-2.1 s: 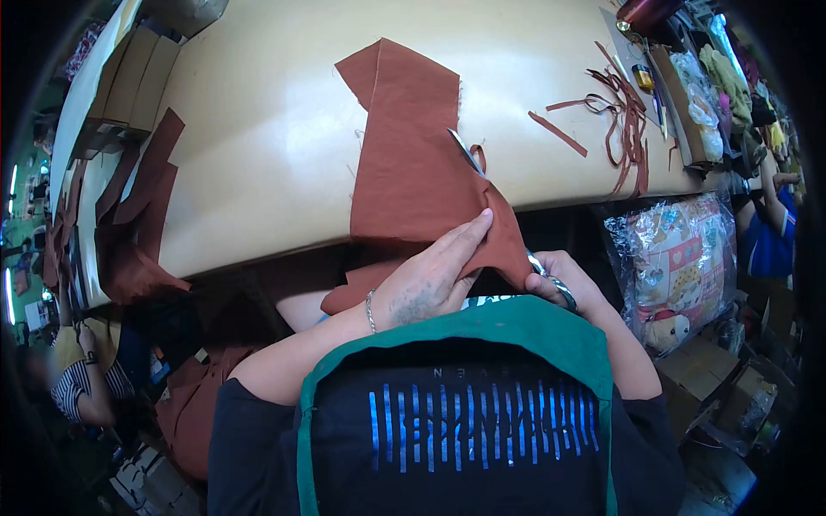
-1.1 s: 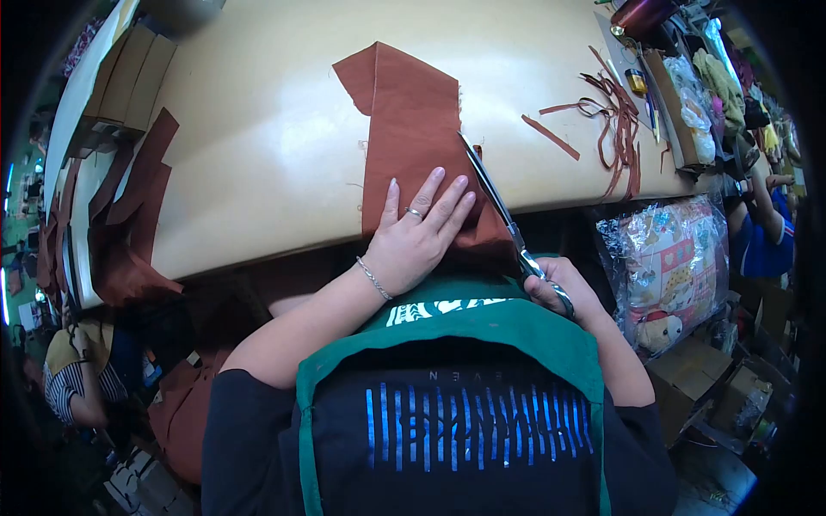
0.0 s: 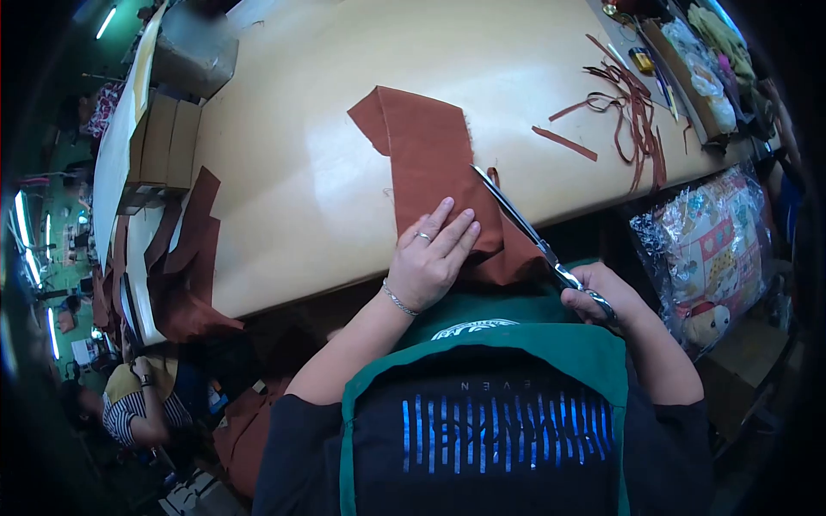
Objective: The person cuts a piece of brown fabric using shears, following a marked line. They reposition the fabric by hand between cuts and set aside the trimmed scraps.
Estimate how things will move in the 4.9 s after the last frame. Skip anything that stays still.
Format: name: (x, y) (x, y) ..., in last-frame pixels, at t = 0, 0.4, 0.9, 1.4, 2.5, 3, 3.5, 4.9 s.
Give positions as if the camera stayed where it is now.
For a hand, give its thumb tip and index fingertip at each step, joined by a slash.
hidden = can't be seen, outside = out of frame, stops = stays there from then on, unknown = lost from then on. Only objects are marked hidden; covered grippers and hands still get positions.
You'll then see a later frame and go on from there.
large metal tailor's shears: (543, 248) (546, 254) (563, 267) (533, 256) (533, 262) (539, 262) (544, 269) (519, 239)
brown fabric garment panel: (432, 181) (441, 190) (437, 192) (433, 201) (434, 208) (436, 211) (438, 211) (442, 222)
left hand: (459, 247)/(474, 228) (467, 264)/(484, 239) (456, 264)/(474, 240) (466, 274)/(477, 249) (470, 283)/(481, 255) (474, 280)/(488, 254) (482, 275)/(494, 253) (504, 292)/(508, 274)
right hand: (557, 297)/(575, 305) (575, 307)/(578, 306) (590, 330)/(604, 321) (551, 316)/(574, 311) (547, 318)/(570, 316) (549, 319)/(570, 321) (547, 323)/(570, 325) (537, 312)/(548, 310)

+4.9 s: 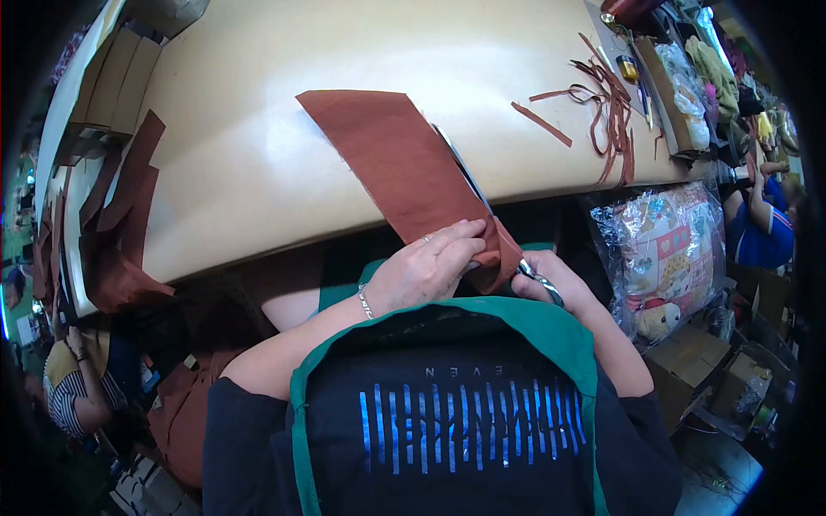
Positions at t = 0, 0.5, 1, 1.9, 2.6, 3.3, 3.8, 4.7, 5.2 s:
large metal tailor's shears: (489, 210) (489, 217) (486, 216) (483, 208) (476, 197) (485, 201) (485, 206) (547, 106) (298, 95)
brown fabric garment panel: (410, 181) (400, 174) (393, 167) (375, 127) (370, 121) (375, 125) (376, 132) (360, 124) (360, 149)
left hand: (471, 263)/(479, 244) (466, 267)/(471, 244) (360, 121)/(323, 93) (406, 215)/(427, 175) (415, 204)/(423, 194) (440, 203)/(431, 193) (439, 211)/(432, 201) (399, 204)/(407, 196) (373, 228)/(384, 212)
right hand: (508, 286)/(510, 288) (499, 281)/(501, 282) (490, 279)/(516, 287) (487, 261)/(514, 277) (494, 254)/(510, 271) (499, 257)/(515, 274) (498, 263)/(518, 277) (527, 175)/(554, 161) (361, 92)/(352, 82)

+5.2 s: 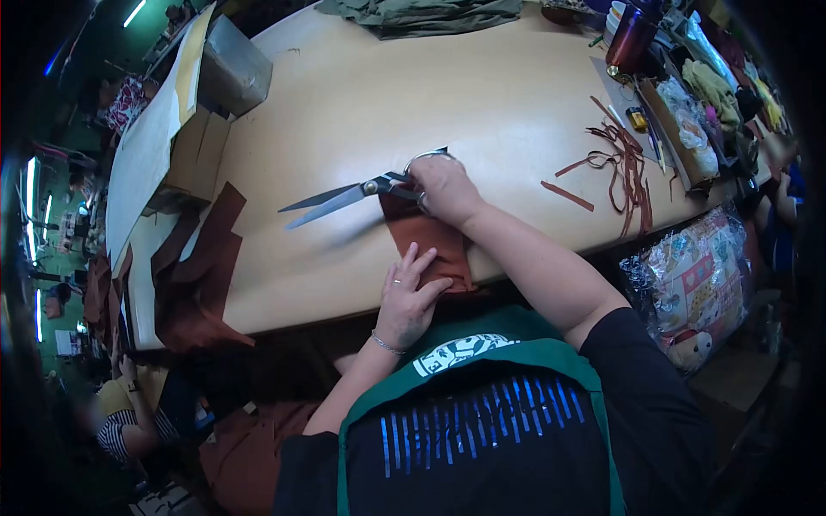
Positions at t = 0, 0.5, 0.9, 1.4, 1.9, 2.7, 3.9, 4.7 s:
large metal tailor's shears: (370, 188) (531, 16) (572, 17) (576, 90) (541, 161) (571, 275) (559, 256) (558, 245)
brown fabric garment panel: (426, 236) (515, 180) (532, 182) (341, 199) (353, 211) (384, 217) hidden hidden
left hand: (438, 296)/(446, 283) (493, 273)/(466, 216) (476, 271)/(459, 256) (268, 164)/(260, 141) (372, 219)/(337, 192) (495, 207)/(499, 180) unknown
right hand: (420, 185)/(413, 177) (528, 64)/(538, 56) (566, 59)/(580, 60) (532, 125)/(546, 128) (552, 210)/(570, 207) (588, 317)/(579, 329) (565, 302)/(564, 316) (561, 273)/(565, 299)

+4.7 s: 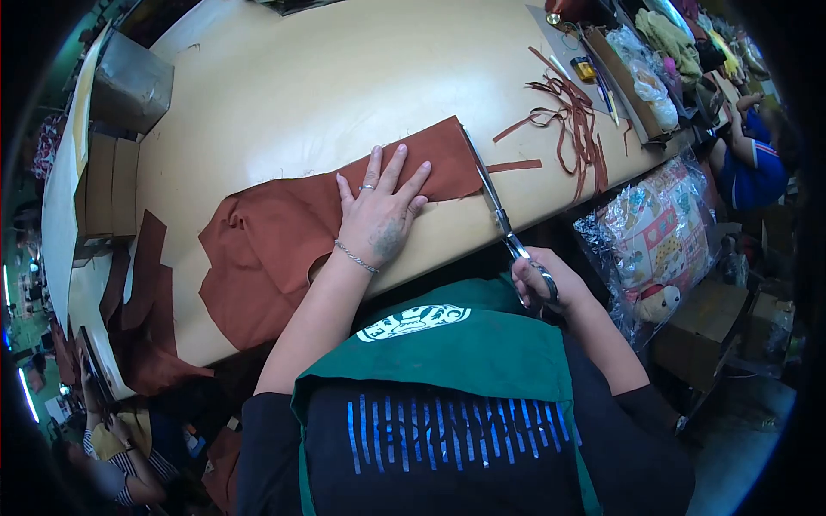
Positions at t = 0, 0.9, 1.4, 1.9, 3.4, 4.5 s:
large metal tailor's shears: (505, 224) (496, 201) (495, 201) (544, 199) (532, 167) (527, 173)
brown fabric garment panel: hidden hidden hidden hidden (265, 485) (232, 495)
right hand: (512, 258)/(519, 280) (500, 234)/(514, 259) (505, 233)/(512, 260) (526, 226)/(537, 238) (523, 214)/(556, 214) (517, 217)/(552, 210)

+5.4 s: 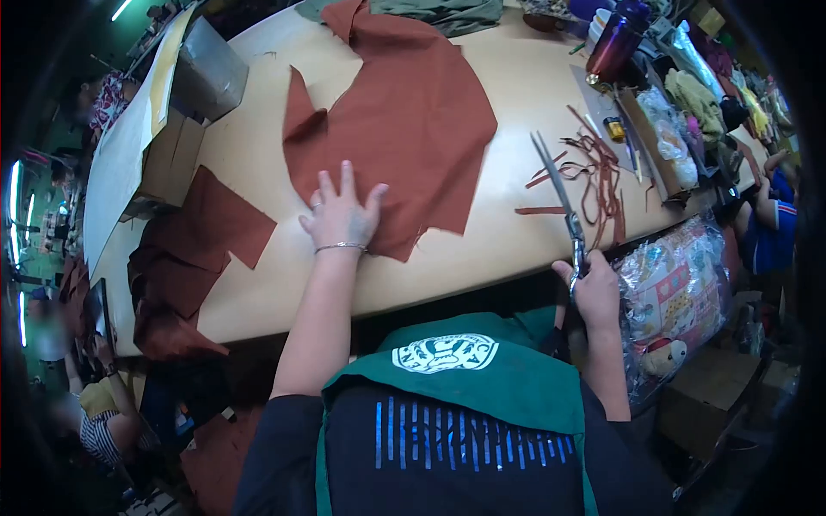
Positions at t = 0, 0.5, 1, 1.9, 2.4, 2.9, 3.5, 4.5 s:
large metal tailor's shears: (573, 224) (462, 180) (446, 198) (512, 136) (490, 283) (494, 337) (551, 329) (563, 321)
brown fabric garment panel: (400, 135) (380, 165) (400, 175) (438, 167) (432, 169) (439, 189) (453, 158) (426, 139)
left hand: (380, 190)/(341, 169) (332, 204)/(320, 176) (303, 192)/(288, 174) (317, 139)/(304, 122) (410, 279)/(411, 247) (377, 258)/(379, 236) (415, 180)/(406, 137) (469, 192)/(454, 124)
right hand: (556, 265)/(585, 274) (480, 220)/(499, 206) (471, 230)/(490, 208) (516, 172)/(544, 146) (504, 337)/(511, 333) (522, 378)/(524, 380) (553, 384)/(550, 375) (557, 374)/(557, 366)

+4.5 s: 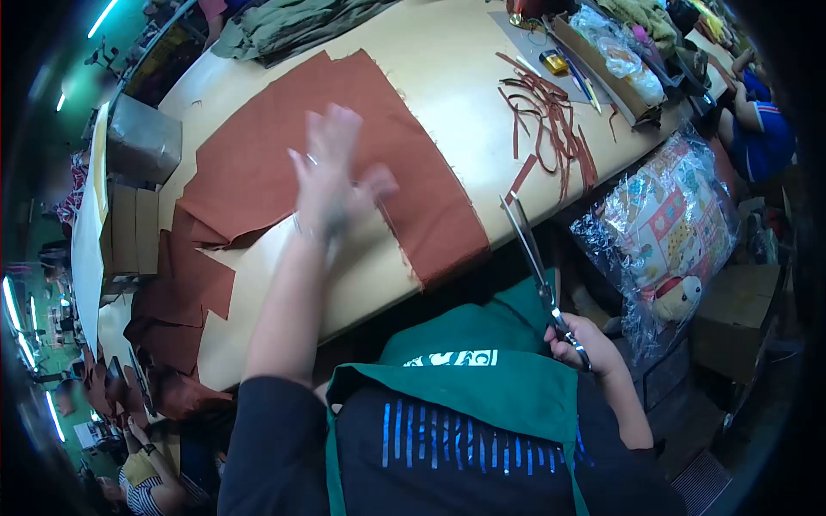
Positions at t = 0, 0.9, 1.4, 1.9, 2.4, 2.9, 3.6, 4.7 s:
large metal tailor's shears: (545, 292) (546, 303) (529, 285) (529, 287) (524, 271) (521, 272) (509, 260) (505, 290)
brown fabric garment panel: (329, 142) (350, 139) (357, 147) (360, 147) (358, 153) (357, 159) (354, 169) (345, 181)
left hand: (394, 181)/(354, 116) (462, 276)/(484, 238) (481, 292)/(500, 257) (481, 292)/(500, 258) unknown
right hand: (549, 354)/(551, 342) (558, 356)/(561, 357) (544, 333)/(547, 342) (536, 336)/(549, 346) (540, 316)/(539, 328) (535, 320)/(536, 332) (526, 307)/(523, 322) (522, 340)/(518, 352)

